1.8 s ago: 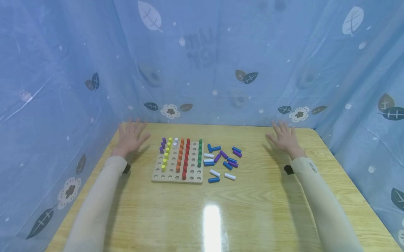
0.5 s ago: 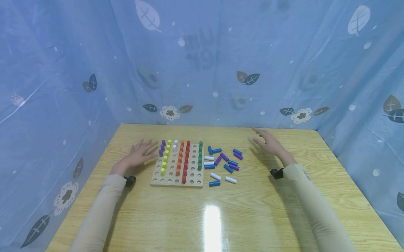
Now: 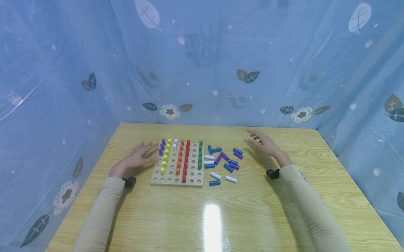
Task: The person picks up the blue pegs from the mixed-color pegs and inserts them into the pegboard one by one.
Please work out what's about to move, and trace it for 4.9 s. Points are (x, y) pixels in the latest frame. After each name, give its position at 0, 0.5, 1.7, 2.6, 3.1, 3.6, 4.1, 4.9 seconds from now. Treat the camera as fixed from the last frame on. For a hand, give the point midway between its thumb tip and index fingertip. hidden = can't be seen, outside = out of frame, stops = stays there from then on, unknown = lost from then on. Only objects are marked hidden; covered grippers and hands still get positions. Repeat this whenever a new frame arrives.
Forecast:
blue peg: (238, 150) (238, 150) (238, 150) (237, 149) (239, 148) (238, 142) (234, 139) (225, 136)
right hand: (250, 135) (246, 139) (239, 148) (238, 149) (241, 147) (239, 142) (234, 138) (225, 133)

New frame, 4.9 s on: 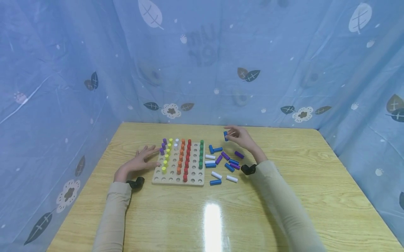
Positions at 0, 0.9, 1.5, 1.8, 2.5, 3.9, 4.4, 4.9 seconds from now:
blue peg: (226, 136) (216, 134) (209, 134) (205, 134) (199, 137) (196, 141) stops
right hand: (226, 133) (216, 134) (209, 133) (205, 134) (199, 136) (196, 141) stops

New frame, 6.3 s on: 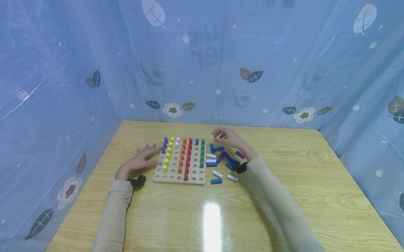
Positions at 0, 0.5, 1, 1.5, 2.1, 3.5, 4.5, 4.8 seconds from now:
right hand: (214, 137) (221, 140) (226, 142) (230, 146) (232, 151) (236, 161) (237, 155) (235, 153)

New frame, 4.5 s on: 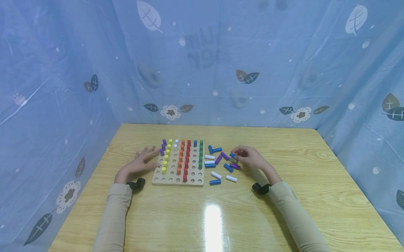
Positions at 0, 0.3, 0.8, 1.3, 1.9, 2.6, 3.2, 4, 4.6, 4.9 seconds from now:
blue peg: (234, 156) (232, 155) (228, 152) (223, 150) (218, 146) (213, 144) (207, 143) (203, 144) (199, 145) (197, 146)
right hand: (235, 156) (233, 154) (228, 151) (223, 149) (218, 145) (212, 144) (207, 143) (203, 144) (198, 144) (197, 145)

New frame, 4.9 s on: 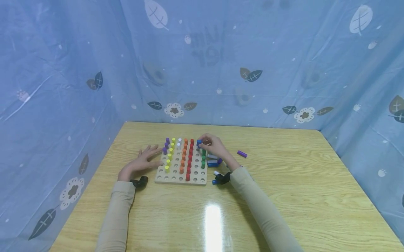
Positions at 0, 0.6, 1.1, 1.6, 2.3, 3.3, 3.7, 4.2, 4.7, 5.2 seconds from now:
right hand: (200, 143) (198, 145) (198, 146) (198, 146) (199, 144) (209, 141) (213, 143) (218, 147) (224, 149) (228, 154)

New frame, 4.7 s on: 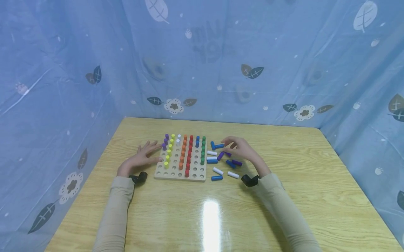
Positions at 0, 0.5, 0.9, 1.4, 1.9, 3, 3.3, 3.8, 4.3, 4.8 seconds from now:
blue peg: (231, 164) (231, 164) (231, 164) (231, 164) (231, 164) (228, 165) (227, 163) (223, 157) (219, 155) (215, 152)
right hand: (224, 147) (228, 152) (230, 156) (231, 160) (230, 163) (228, 165) (227, 162) (225, 158) (219, 155) (215, 153)

